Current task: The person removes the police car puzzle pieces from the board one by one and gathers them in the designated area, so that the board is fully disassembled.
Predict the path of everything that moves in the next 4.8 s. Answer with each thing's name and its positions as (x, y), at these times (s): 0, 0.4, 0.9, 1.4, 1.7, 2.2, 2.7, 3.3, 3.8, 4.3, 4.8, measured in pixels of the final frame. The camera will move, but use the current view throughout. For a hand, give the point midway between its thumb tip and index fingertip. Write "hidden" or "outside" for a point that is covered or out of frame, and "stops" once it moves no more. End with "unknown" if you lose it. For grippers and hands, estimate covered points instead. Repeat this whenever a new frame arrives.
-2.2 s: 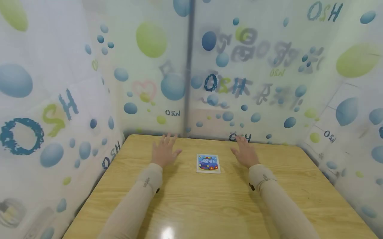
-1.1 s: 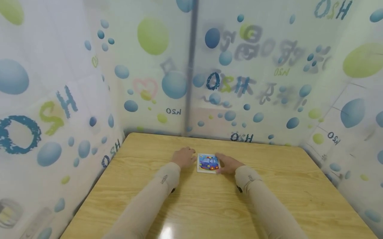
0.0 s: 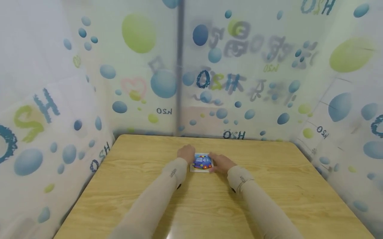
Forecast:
light blue corner puzzle piece: (196, 157) (196, 157) (196, 157) (195, 156) (196, 156) (196, 156) (193, 154) (182, 155) stops
left hand: (190, 158) (190, 157) (190, 157) (191, 157) (192, 155) (193, 154) (190, 152) (179, 152) stops

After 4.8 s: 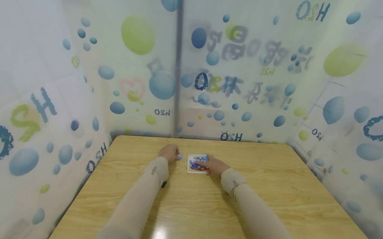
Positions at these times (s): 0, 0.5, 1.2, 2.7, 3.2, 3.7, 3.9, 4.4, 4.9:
puzzle piece with siren light: (199, 158) (199, 158) (199, 158) (199, 158) (198, 157) (186, 154) (180, 154) (170, 156) (166, 157)
left hand: (176, 157) (182, 155) (191, 160) (194, 157) (192, 157) (181, 152) (175, 152) (165, 154) (162, 155)

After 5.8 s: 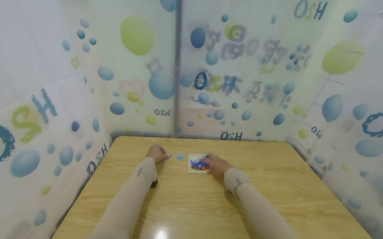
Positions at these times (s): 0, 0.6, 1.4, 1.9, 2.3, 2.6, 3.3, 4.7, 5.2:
left hand: (163, 156) (164, 157) (169, 152) (189, 157) (197, 158) stops

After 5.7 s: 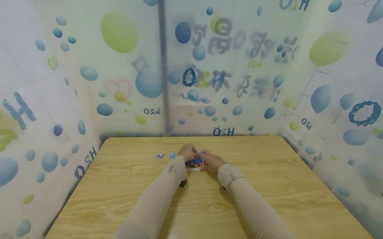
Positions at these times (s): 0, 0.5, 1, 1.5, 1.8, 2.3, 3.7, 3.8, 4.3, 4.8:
sky blue corner puzzle piece: (198, 153) (192, 149) (165, 148) (146, 156) stops
left hand: (194, 155) (188, 146) (161, 145) (142, 154) (141, 155) (141, 155) (179, 157) (181, 159) (181, 161) (182, 158)

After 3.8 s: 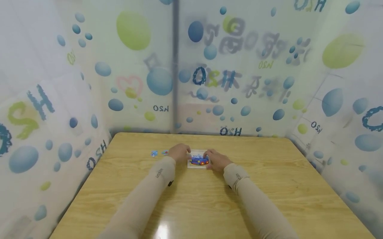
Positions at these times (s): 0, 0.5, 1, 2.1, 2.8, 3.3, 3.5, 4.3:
puzzle piece with blue car hood: (193, 159) (193, 159) (193, 159) (193, 158) (193, 157) (186, 155) (182, 155) (175, 157)
left hand: (187, 156) (188, 159) (189, 156) (190, 155) (189, 155) (181, 154) (178, 154) (170, 157)

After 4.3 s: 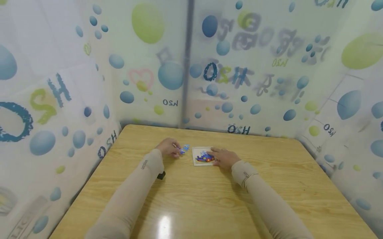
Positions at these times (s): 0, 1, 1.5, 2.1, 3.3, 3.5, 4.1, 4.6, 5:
puzzle piece with blue car hood: (182, 151) (161, 154) stops
left hand: (177, 151) (156, 153) (156, 153) (165, 148) (200, 155) stops

